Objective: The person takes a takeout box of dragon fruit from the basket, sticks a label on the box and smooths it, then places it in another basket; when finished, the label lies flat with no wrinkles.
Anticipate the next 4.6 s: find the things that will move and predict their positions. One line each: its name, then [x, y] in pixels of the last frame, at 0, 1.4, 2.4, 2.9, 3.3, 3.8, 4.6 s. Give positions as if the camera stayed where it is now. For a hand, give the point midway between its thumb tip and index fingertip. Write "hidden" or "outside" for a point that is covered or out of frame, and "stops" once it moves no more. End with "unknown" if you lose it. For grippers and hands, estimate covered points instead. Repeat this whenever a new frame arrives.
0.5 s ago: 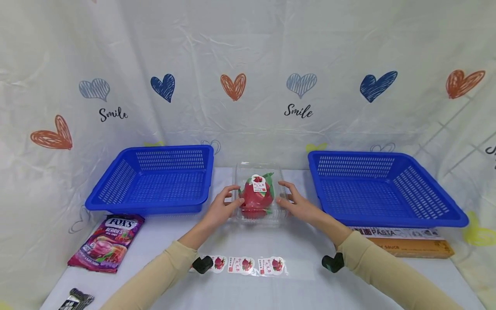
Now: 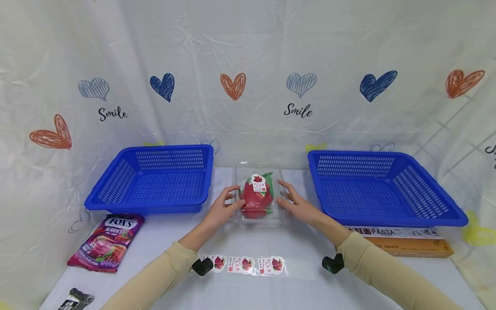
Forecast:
clear plastic takeout box of dragon fruit with label: [258, 194] [259, 193] [274, 175] [288, 158] [291, 152] [295, 147] [342, 153]
left hand: [248, 194] [248, 196] [258, 180] [263, 190] [300, 198] [329, 192] [333, 193]
right hand: [284, 190] [285, 190] [306, 170] [322, 153] [326, 147] [333, 143] [381, 150]

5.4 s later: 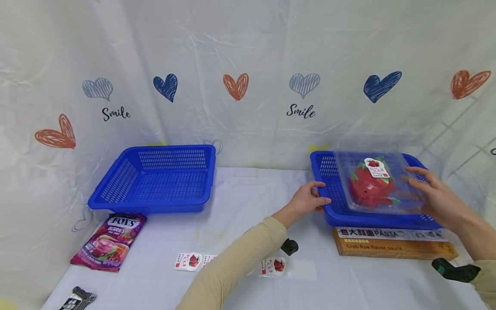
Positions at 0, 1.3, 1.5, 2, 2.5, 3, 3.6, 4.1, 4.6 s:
clear plastic takeout box of dragon fruit with label: [375, 180] [369, 189] stops
left hand: [336, 193] [336, 193] [336, 193] [336, 194] [336, 194] [336, 194] [334, 194] [308, 182] [272, 164]
right hand: [415, 175] [401, 186] [403, 187] [402, 190] [403, 191] [402, 191] [403, 191] [409, 177] unknown

